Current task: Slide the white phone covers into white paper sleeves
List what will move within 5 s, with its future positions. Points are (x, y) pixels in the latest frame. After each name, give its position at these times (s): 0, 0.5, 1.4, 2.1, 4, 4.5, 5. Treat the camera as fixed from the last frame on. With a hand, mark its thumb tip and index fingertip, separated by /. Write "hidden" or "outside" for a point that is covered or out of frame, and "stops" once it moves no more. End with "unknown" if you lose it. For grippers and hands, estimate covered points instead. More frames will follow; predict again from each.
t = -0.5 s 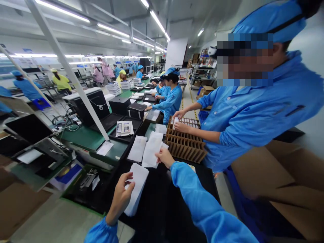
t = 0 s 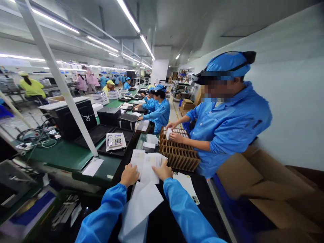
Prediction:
stack of sleeved phone covers: (152, 167) (155, 161) (152, 166) stops
stack of white phone covers: hidden hidden hidden hidden (217, 209) outside (211, 230)
stack of white phone covers: hidden hidden hidden hidden (205, 206) (202, 234) (189, 234)
left hand: (138, 172)/(138, 167) (142, 169)/(140, 158) (135, 165)/(132, 159) (138, 176)/(136, 167) (216, 236)/(205, 227) (196, 207)/(194, 211) (189, 208)/(188, 212)
right hand: (153, 167)/(164, 160) (156, 162)/(161, 157) (153, 160)/(154, 159) (158, 162)/(162, 159) (212, 208)/(208, 210) outside (190, 223)/(190, 221)

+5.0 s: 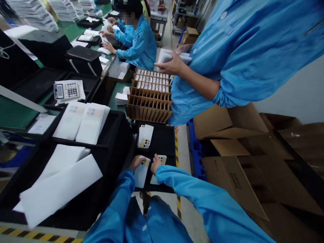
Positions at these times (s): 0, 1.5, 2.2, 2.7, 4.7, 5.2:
fanned stack of white phone covers: (145, 136) hidden (148, 229) (159, 238) (140, 212) (164, 170)
dark flat strip: hidden hidden hidden hidden (170, 175) (195, 177)
left hand: (145, 155)/(145, 157) (135, 177)/(135, 163) (143, 197)/(150, 172) (153, 207)/(153, 185) (136, 198)/(143, 177) (163, 159)/(163, 159)

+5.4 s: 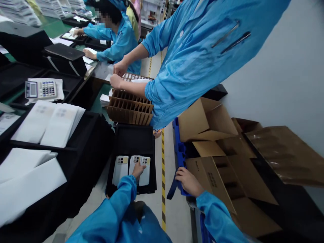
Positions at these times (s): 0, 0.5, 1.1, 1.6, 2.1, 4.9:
stack of white phone covers: (134, 167) (134, 167) (134, 175) (132, 174) (131, 172) hidden
left hand: (146, 161)/(146, 160) (149, 167)/(146, 163) (141, 164)/(139, 158) (130, 167)/(131, 164) (114, 211)/(119, 206) unknown
right hand: (179, 178)/(174, 182) (172, 177)/(168, 182) (152, 170)/(152, 173) (137, 169)/(136, 170) (137, 169)/(144, 163) outside

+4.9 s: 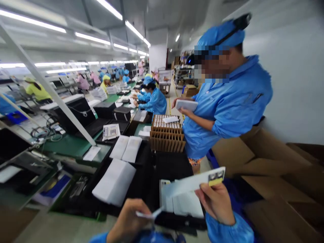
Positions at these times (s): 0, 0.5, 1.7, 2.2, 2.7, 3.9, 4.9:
white phone cover: (195, 182) (187, 174) (159, 206) (161, 205) (163, 194) (177, 165) (171, 177)
white paper sleeve: hidden (155, 217) (151, 198) (150, 196) (151, 184) (148, 198) (126, 186)
right hand: (200, 182)/(203, 188) (194, 176)/(194, 177) (160, 207)/(155, 213) (161, 207)/(156, 212) (163, 196)/(163, 205) (186, 161)/(184, 167) (173, 165)/(176, 162)

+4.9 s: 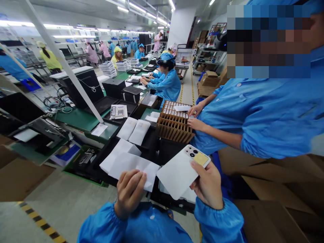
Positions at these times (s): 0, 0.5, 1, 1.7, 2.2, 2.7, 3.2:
white phone cover: (183, 171) (183, 161) (180, 159) (157, 165) (152, 167) (160, 137) (126, 128)
white paper sleeve: (134, 170) (136, 168) (139, 163) (138, 170) (139, 171) (160, 137) (126, 128)
left hand: (143, 181)/(148, 177) (147, 179)/(154, 175) (150, 172)/(157, 169) (150, 176)/(151, 170) (154, 173)/(153, 168) (134, 170)/(132, 163) (107, 171)/(106, 168)
right hand: (189, 159)/(191, 156) (188, 153)/(197, 143) (188, 158)/(202, 150) (165, 166)/(173, 158) (154, 174)/(153, 168) (174, 133)/(174, 134) (131, 115)/(132, 116)

